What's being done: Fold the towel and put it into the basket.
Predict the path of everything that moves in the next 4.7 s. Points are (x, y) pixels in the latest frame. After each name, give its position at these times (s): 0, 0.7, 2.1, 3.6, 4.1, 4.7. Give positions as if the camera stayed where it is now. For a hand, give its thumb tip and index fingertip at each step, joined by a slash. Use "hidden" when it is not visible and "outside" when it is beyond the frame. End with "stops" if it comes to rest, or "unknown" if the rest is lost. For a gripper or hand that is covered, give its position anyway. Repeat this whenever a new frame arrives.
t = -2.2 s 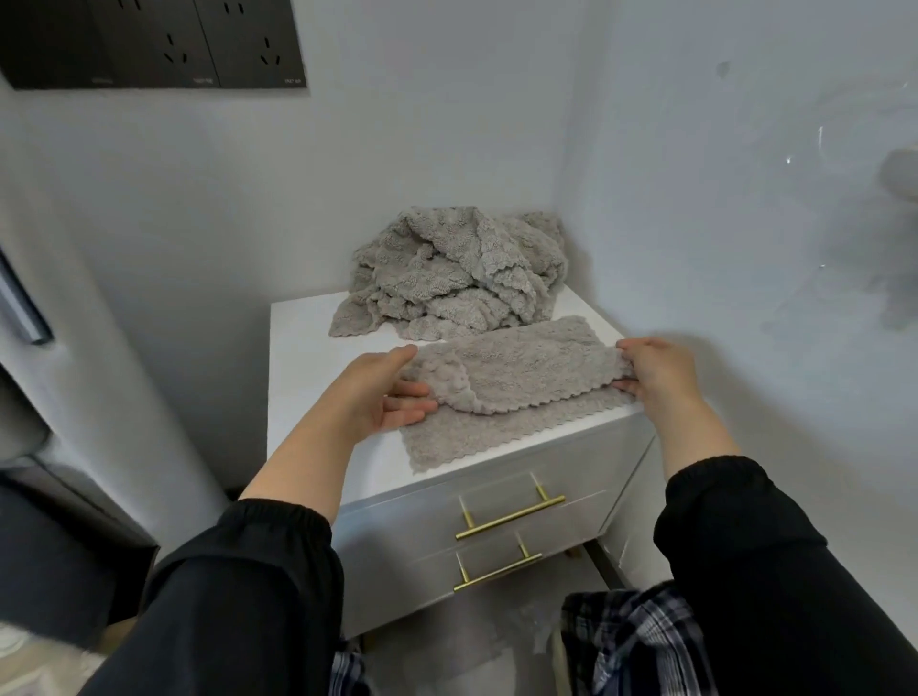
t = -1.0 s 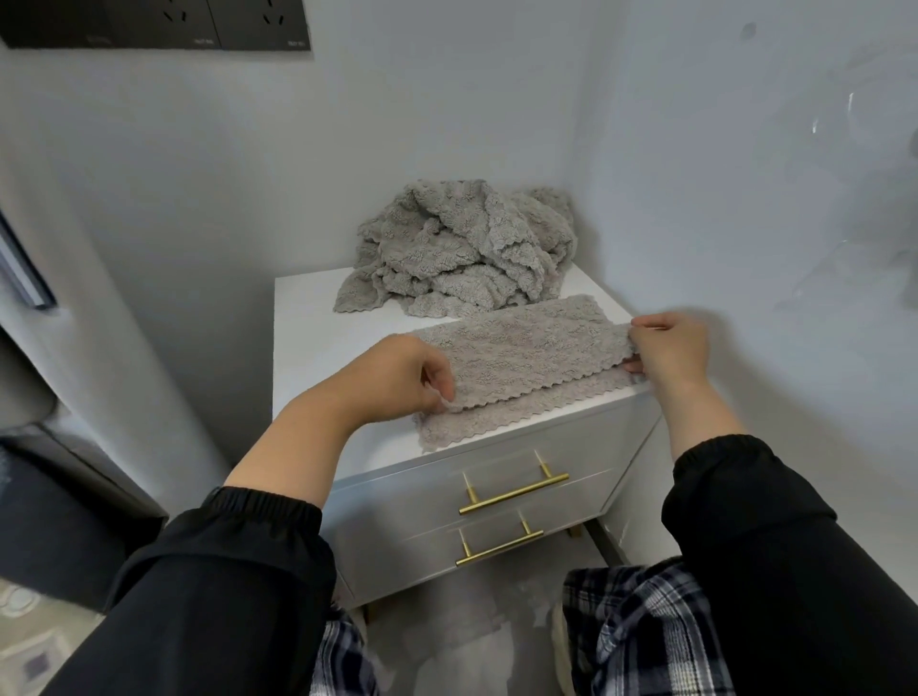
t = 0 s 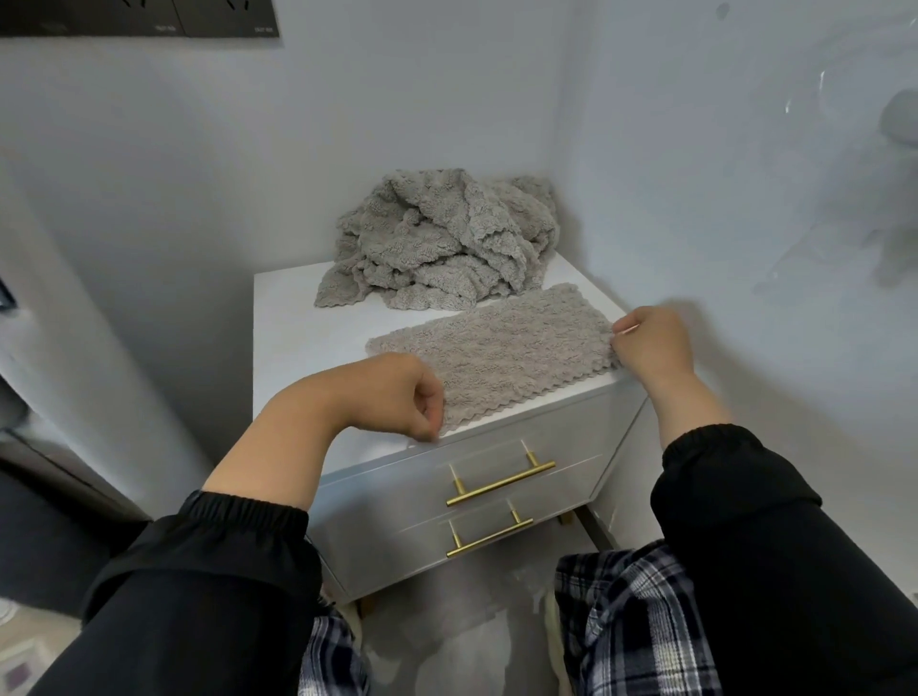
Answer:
gray textured towel: (499, 356) (500, 407) (487, 388) (478, 403) (476, 347) (477, 357)
left hand: (433, 436)/(431, 436) (501, 365)/(469, 376) (463, 305)/(462, 309) (437, 348)/(426, 319) (409, 302)/(416, 284) (434, 310)/(421, 330)
right hand: (628, 343)/(612, 330) (541, 352)/(549, 319) (516, 324)/(516, 310) (512, 338)/(519, 326) (522, 307)/(520, 285) (505, 307)/(519, 322)

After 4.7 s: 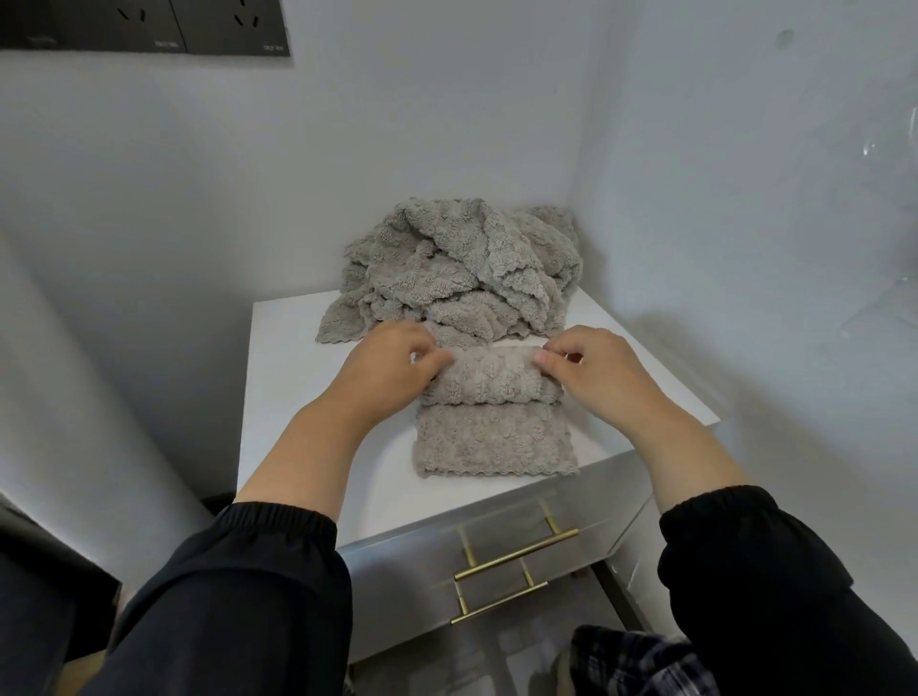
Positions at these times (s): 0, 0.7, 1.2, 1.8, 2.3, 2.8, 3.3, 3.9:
gray textured towel: (493, 409) (491, 392) (486, 384) (489, 406) (497, 374) (622, 389) outside outside
left hand: (447, 354)/(431, 375) (441, 372)/(450, 330) (395, 366)/(439, 347) (469, 409)/(457, 367) (482, 386)/(476, 356) (621, 395)/(606, 371) outside outside
right hand: (527, 353)/(541, 369) (531, 370)/(529, 337) (521, 398)/(520, 358) (506, 417)/(515, 373) (533, 340)/(521, 341) (684, 320)/(693, 375) outside outside

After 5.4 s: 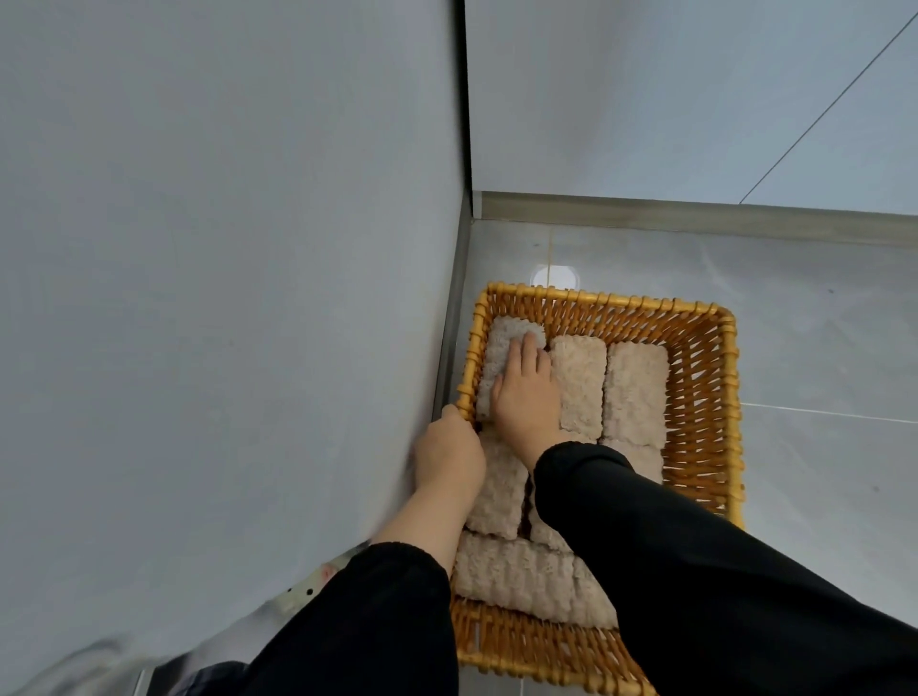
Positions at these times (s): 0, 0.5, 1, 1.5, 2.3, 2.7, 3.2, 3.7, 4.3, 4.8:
left hand: (458, 413)/(460, 423) (504, 374)/(484, 334) unknown
right hand: (498, 380)/(515, 355) (565, 339)/(581, 302) unknown

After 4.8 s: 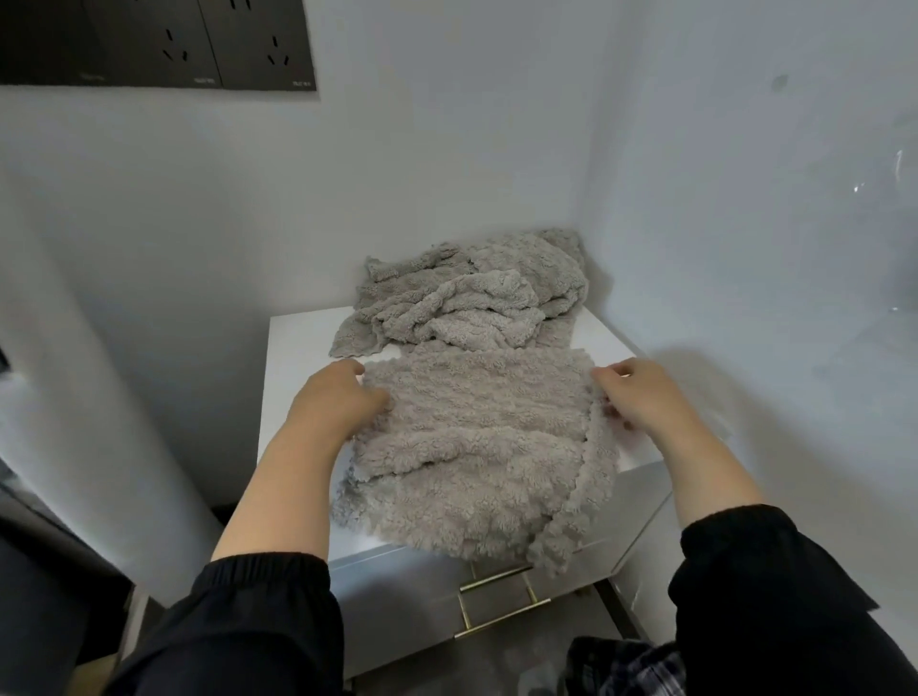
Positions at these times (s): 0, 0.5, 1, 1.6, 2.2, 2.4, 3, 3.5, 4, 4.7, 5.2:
gray textured towel: (476, 448) (526, 467) (518, 461) (495, 466) (496, 470) (500, 467) (510, 417) (511, 432) (511, 440) (509, 426) (514, 416)
left hand: (386, 389)/(362, 361) (356, 398)/(355, 359) (397, 399)/(398, 361) (369, 396)/(376, 352) (384, 390)/(390, 338) (382, 389)/(387, 384) (377, 337)/(398, 330) (381, 384)/(400, 377) (378, 411)/(401, 403) (404, 393)/(395, 350) (422, 401)/(396, 372)
right hand: (595, 368)/(600, 382) (637, 416)/(613, 359) (653, 420)/(629, 374) (668, 436)/(673, 437) (587, 385)/(585, 338) (596, 395)/(601, 376) (616, 333)/(615, 327) (640, 389)/(631, 374) (643, 421)/(638, 421) (609, 392)/(623, 404) (608, 387)/(646, 425)

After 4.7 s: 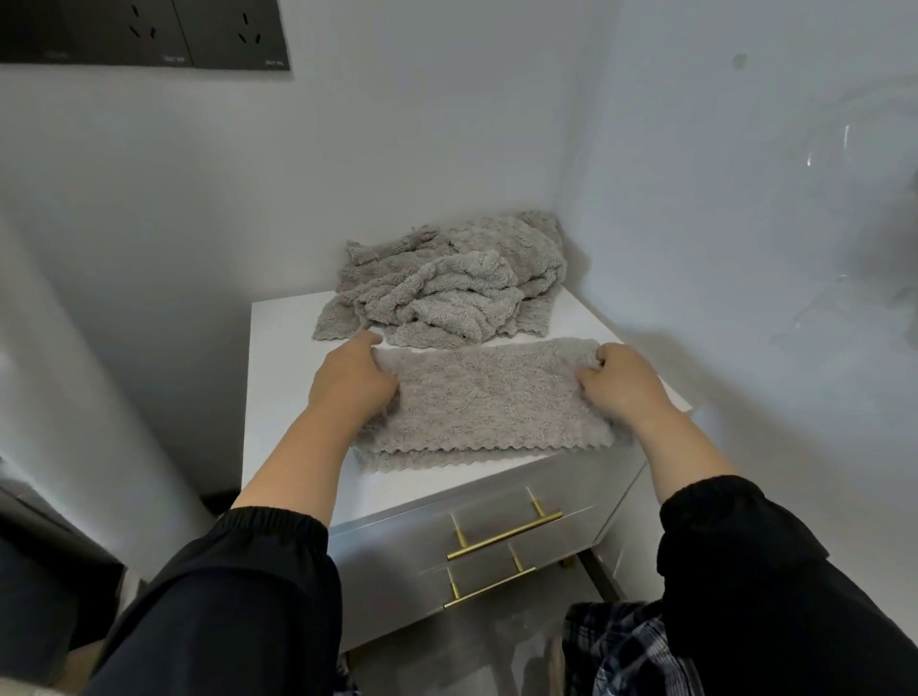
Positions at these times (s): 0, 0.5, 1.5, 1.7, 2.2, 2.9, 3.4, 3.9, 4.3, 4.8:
gray textured towel: (491, 402) (496, 391) (502, 391) (498, 397) (492, 395) (528, 420) (532, 419) (517, 432) (502, 441) (497, 423)
left hand: (388, 372)/(378, 331) (406, 379)/(380, 353) (401, 423)/(401, 367) (410, 442)/(407, 379) (457, 404)/(450, 361) (512, 431)/(512, 381) (508, 402)/(497, 354) (471, 343)/(472, 340) (437, 369)/(414, 375) (422, 338)/(435, 342)
right hand: (586, 367)/(599, 377) (585, 361)/(621, 396) (611, 357)/(626, 377) (603, 377)/(624, 400) (508, 393)/(533, 360) (583, 381)/(623, 374) (575, 369)/(583, 356) (532, 354)/(525, 343) (516, 363)/(524, 351) (507, 347)/(508, 332)

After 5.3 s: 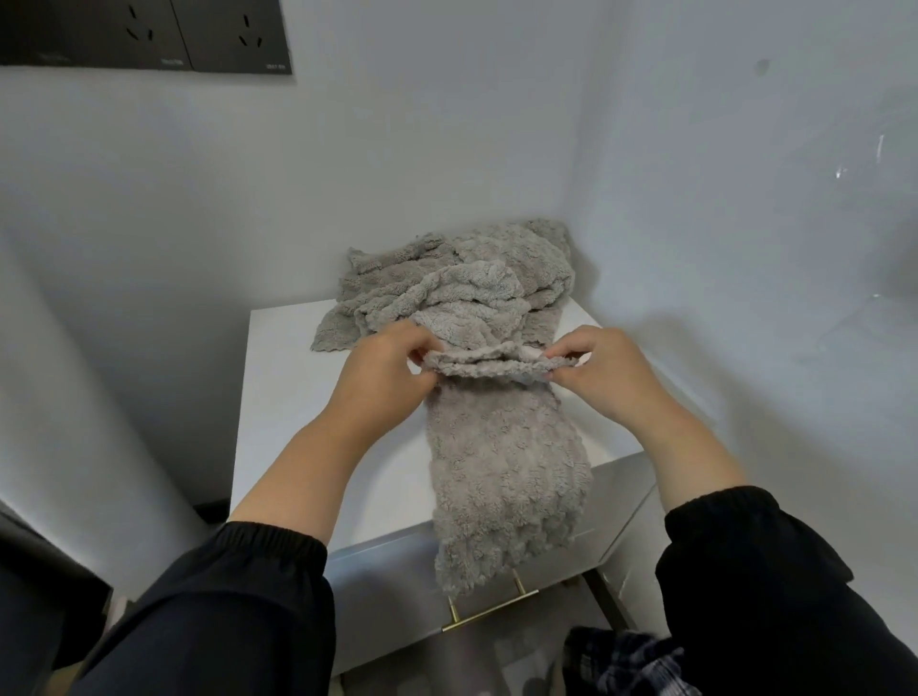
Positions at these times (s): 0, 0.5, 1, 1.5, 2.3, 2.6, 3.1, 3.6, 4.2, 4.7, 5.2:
gray textured towel: (505, 456) (507, 471) (506, 469) (500, 420) (502, 432) (499, 421) (499, 395) (509, 414) (518, 410) (704, 444) outside
left hand: (428, 369)/(442, 358) (454, 386)/(432, 419) (461, 424)/(439, 408) (429, 371)/(439, 353) (457, 403)/(445, 372) (453, 399)/(447, 384) (459, 406)/(461, 363) (486, 415)/(472, 392) (503, 426)/(482, 401) (696, 478)/(676, 458) outside
right hand: (542, 371)/(539, 359) (529, 386)/(561, 425) (524, 407)/(530, 384) (536, 368)/(526, 348) (529, 403)/(531, 378) (528, 395)/(521, 356) (542, 391)/(525, 348) (534, 400)/(539, 393) (525, 419)/(537, 389) (741, 450)/(766, 418) outside

